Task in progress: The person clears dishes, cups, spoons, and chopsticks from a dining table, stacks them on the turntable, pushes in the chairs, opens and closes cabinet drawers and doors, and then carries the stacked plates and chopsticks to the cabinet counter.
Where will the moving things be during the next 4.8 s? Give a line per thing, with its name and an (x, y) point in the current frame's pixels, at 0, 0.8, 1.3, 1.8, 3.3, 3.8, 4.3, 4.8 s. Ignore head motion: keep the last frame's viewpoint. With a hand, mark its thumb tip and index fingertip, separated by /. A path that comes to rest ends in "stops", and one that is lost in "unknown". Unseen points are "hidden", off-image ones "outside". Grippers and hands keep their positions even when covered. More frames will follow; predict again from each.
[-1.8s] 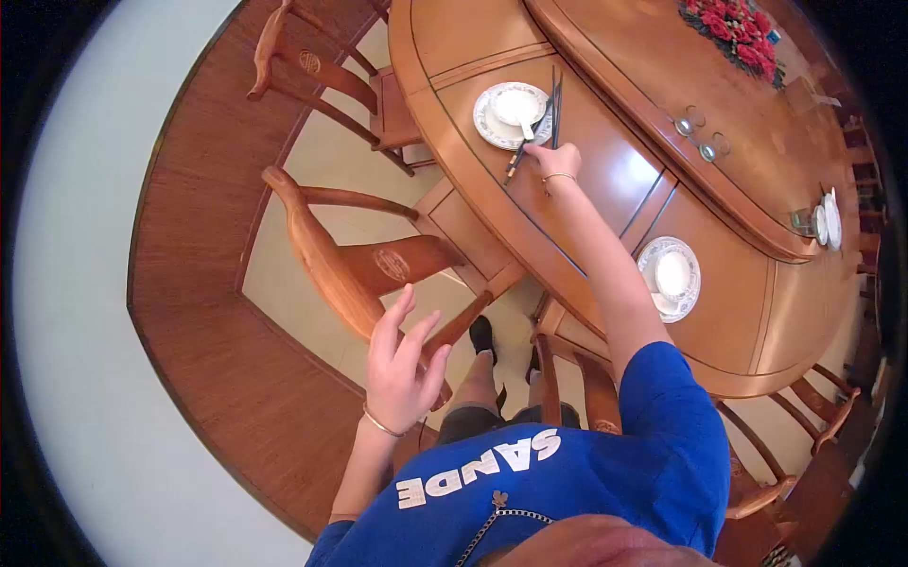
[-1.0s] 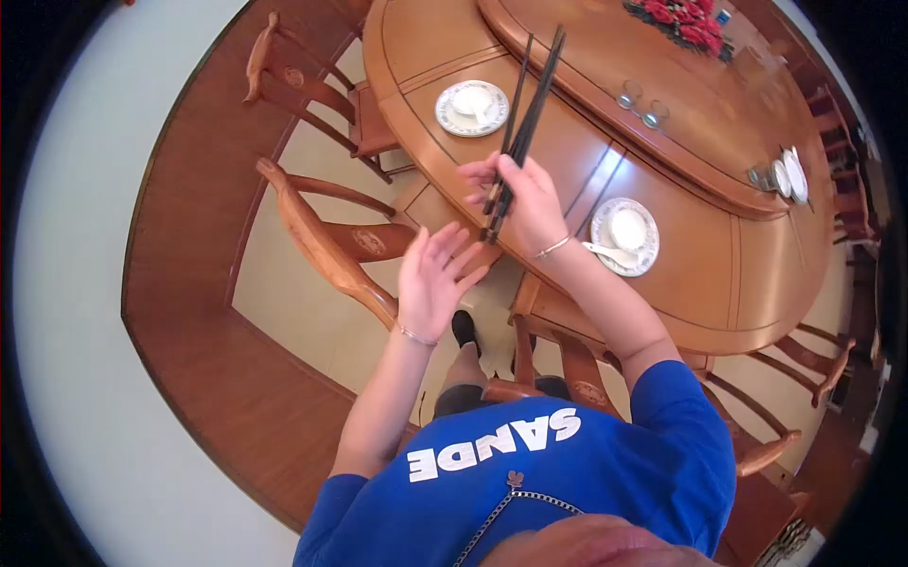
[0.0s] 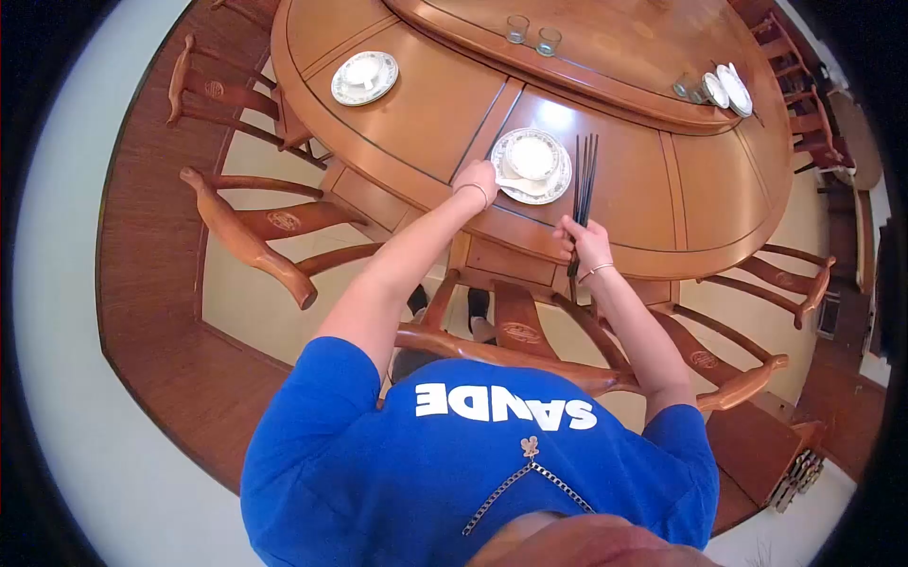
bunch of black chopsticks: (582, 203) (579, 116) (447, 137) (471, 153) (402, 43) (377, 49) (388, 42) outside
white ceramic spoon: (522, 186) (435, 166) (323, 84) (345, 71) (265, 89) (267, 113) stops
white ceramic spoon: (366, 77) (366, 77) (366, 77) hidden (270, 93) (270, 117) stops
small white patterned dish: (531, 155) (531, 155) (531, 155) (531, 155) (383, 69) (365, 74) (371, 63) (458, 2)
small white patterned dish: (363, 71) (363, 71) (363, 71) (363, 71) (363, 71) (363, 71) (368, 64) (455, 4)
left hand: (497, 185)/(490, 177) (427, 206)/(432, 198) (328, 107)/(329, 105) (354, 85)/(362, 90) (281, 90)/(285, 86) (279, 117)/(278, 108) (280, 113)/(281, 102) (280, 113)/(280, 100)
right hand: (567, 216)/(564, 224) (544, 145)/(551, 153) (433, 181)/(438, 186) (450, 191)/(453, 197) (392, 73)/(398, 75) (374, 73)/(382, 78) (381, 67)/(381, 73) (463, 13)/(457, 16)

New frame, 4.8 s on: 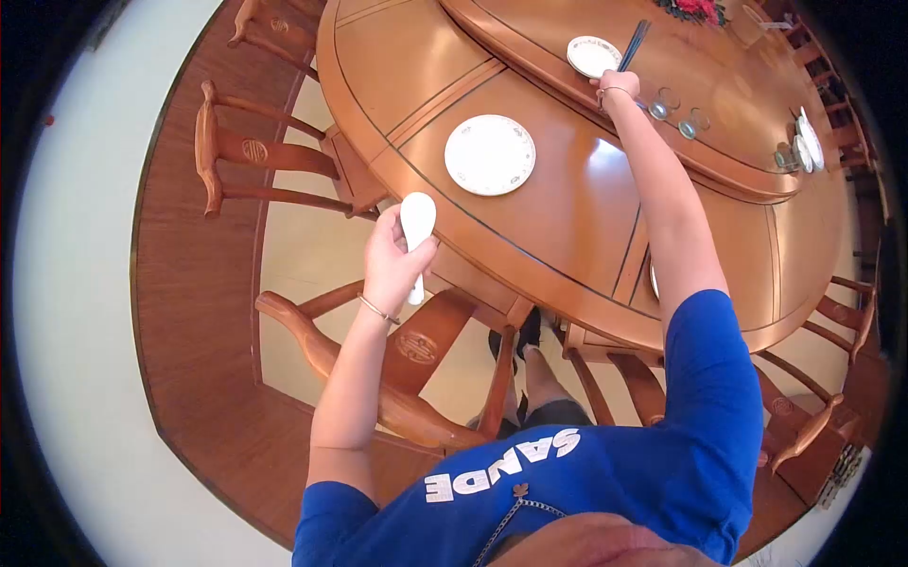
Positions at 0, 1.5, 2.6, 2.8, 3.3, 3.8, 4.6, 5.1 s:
bunch of black chopsticks: (630, 54) (514, 209) (710, 121) (732, 122) (719, 132) (711, 139) stops
white ceramic spoon: (417, 234) (492, 238) (709, 127) stops
white ceramic spoon: (417, 238) (492, 241) (708, 128) stops
white plate with patterned rim: (655, 275) (655, 275) (655, 275) (655, 275) (655, 275) (681, 271) (751, 181) (742, 153)
left hand: (431, 240)/(417, 211) (496, 249)/(478, 225) (449, 231)/(440, 224) (452, 233)/(440, 226) (464, 241)/(456, 233) (459, 239)/(454, 228) (453, 238)/(447, 231) (450, 235)/(444, 229)
right hand: (608, 77)/(600, 78) (507, 279)/(504, 284) (699, 126)/(706, 144) (719, 132)/(723, 144) (712, 145)/(718, 145) (703, 266)/(713, 272) (755, 200)/(756, 201) (742, 166)/(744, 170)

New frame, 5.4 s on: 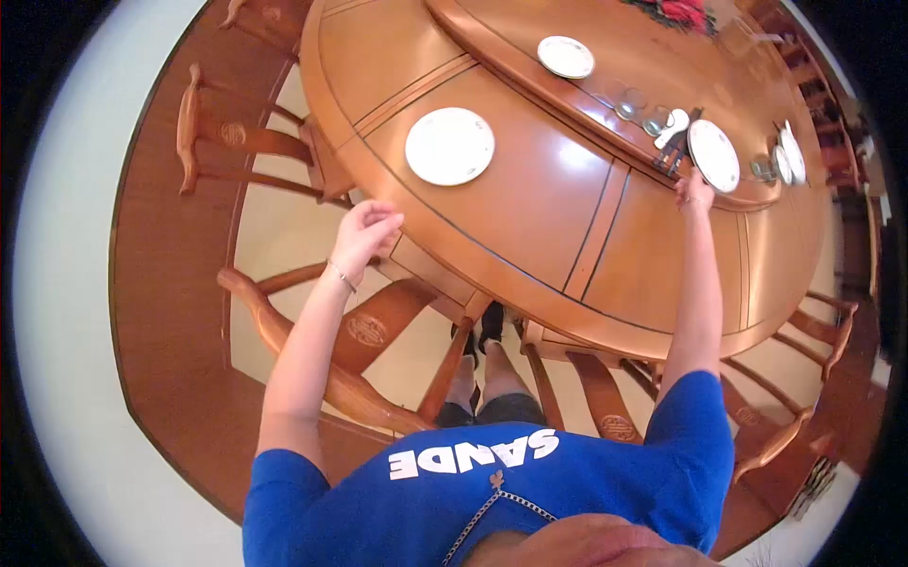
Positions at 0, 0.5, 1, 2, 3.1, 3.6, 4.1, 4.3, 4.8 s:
white plate with patterned rim: (450, 146) (449, 144) (449, 77) (511, 28) stops
carved wooden chair: (367, 330) (367, 330) (367, 330) (367, 330) (375, 310) (377, 298) (393, 289) stops
left hand: (399, 217)/(394, 211) (396, 212)/(385, 200) (369, 211)/(355, 187) (378, 222)/(370, 191) (256, 371)/(253, 365) (311, 436)/(315, 435) (275, 380)/(279, 380) (254, 347)/(260, 349) (225, 251)/(228, 252)
right hand: (691, 166)/(677, 180) (464, 155)/(470, 164) (463, 97)/(464, 98) (492, 61)/(493, 60) (330, 405)/(325, 377) (324, 392)/(328, 379) (191, 333)/(185, 306) (187, 286)/(196, 264) (200, 232)/(217, 217)

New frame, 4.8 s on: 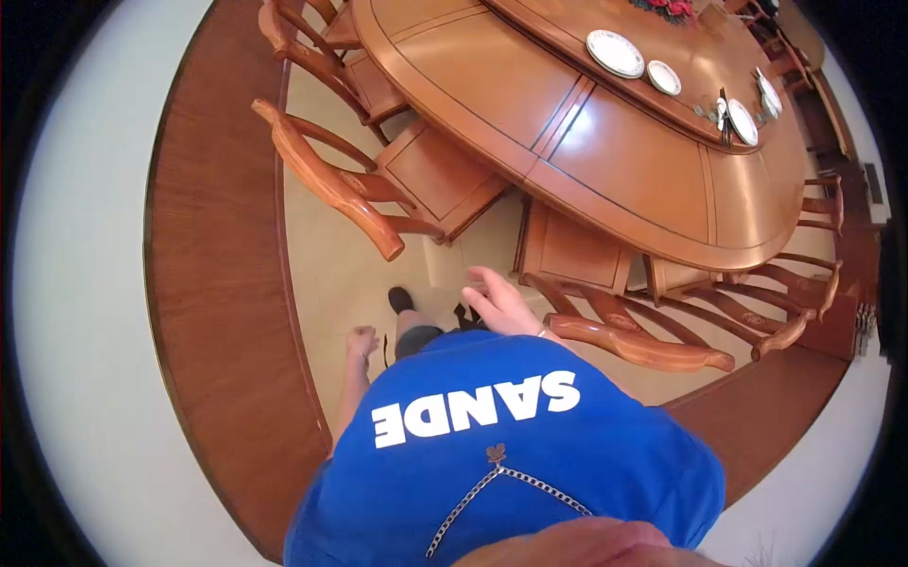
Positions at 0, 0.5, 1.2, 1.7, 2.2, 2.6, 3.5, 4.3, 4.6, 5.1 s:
carved wooden chair: (390, 184) (398, 181) (401, 191) (397, 193) (415, 191) (409, 185) (414, 178) stops
left hand: (373, 328)/(372, 328) (297, 165)/(311, 169) (333, 139)/(347, 136) (326, 130)/(344, 142) (344, 136)/(337, 141) (347, 152)/(354, 160) (438, 301)/(437, 295) (643, 398)/(640, 394) (689, 407)/(686, 404) (712, 344)/(707, 341)
right hand: (467, 295)/(472, 272) (435, 231)/(432, 242) (415, 213)/(403, 216) (425, 211)/(422, 217) (462, 217)/(456, 220) (460, 228)/(450, 225) (457, 446)/(454, 446) (577, 475)/(575, 474) (630, 459)/(628, 460) (702, 437)/(701, 437)

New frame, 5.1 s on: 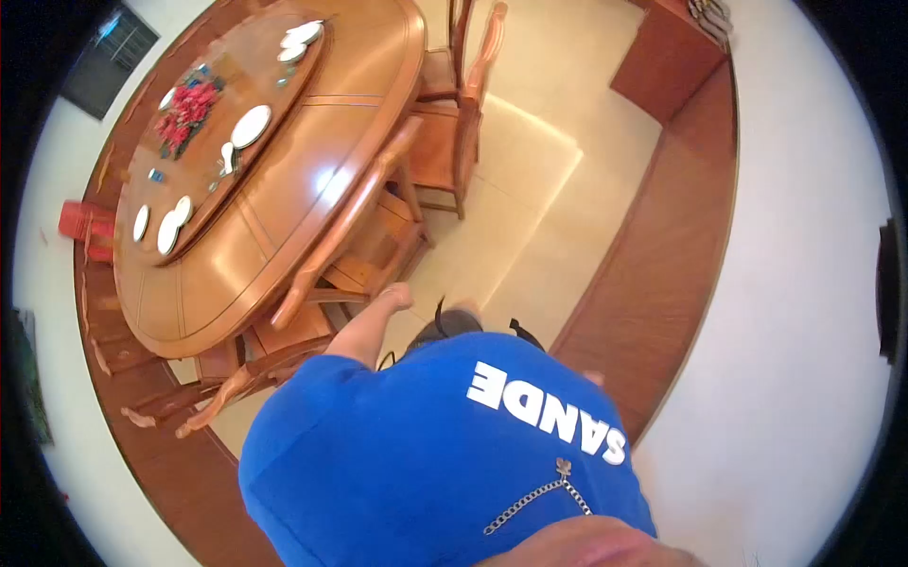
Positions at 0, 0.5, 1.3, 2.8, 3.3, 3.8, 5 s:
left hand: (406, 301)/(405, 301) (492, 209)/(489, 215) (590, 73)/(582, 77) outside outside outside outside
right hand: (581, 365)/(578, 367) (636, 274)/(634, 276) (719, 127)/(718, 127) (686, 22)/(683, 26) (680, 24)/(679, 25) (677, 24)/(679, 28) (685, 4)/(683, 7)

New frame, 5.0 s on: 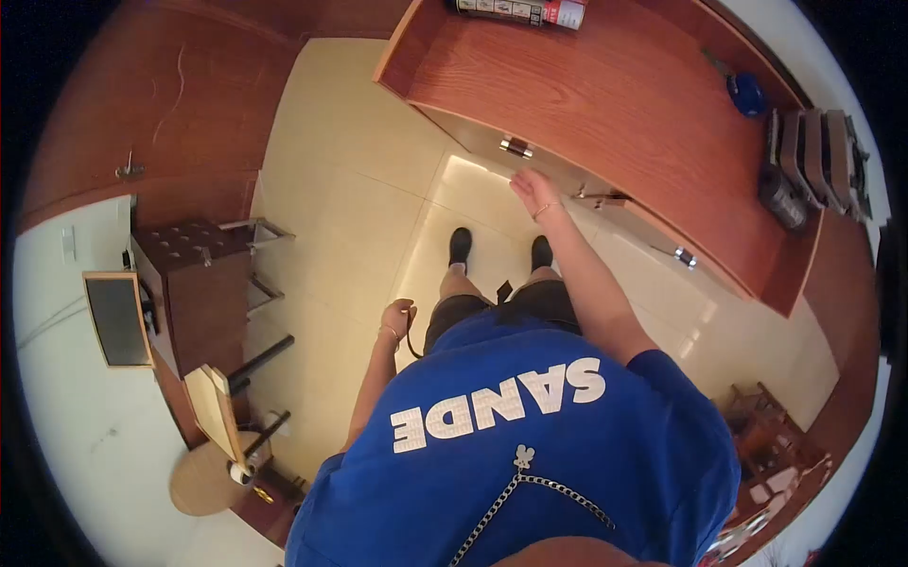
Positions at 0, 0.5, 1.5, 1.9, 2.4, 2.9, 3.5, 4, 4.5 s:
wooden drawer with metal handle: (518, 143) (521, 148) (505, 176) (516, 151) stops
wooden cabinet door: (645, 237) (645, 237) (645, 237) (645, 237) (645, 237) (630, 228) (635, 272) (637, 261) (632, 229)
left hand: (415, 308)/(412, 303) (335, 262)/(338, 263) (343, 248)/(345, 246) (354, 242)/(357, 237) (361, 271)/(362, 266) (428, 306)/(427, 298) (392, 330)/(393, 323) (366, 342)/(365, 337) (408, 326)/(407, 319)
right hand: (526, 167)/(522, 168) (521, 153)/(535, 160) (499, 201)/(507, 203) (516, 153)/(520, 153) (555, 211)/(560, 215) (596, 200)/(594, 203) (585, 282)/(583, 284) (586, 260)/(585, 258) (578, 204)/(575, 207)

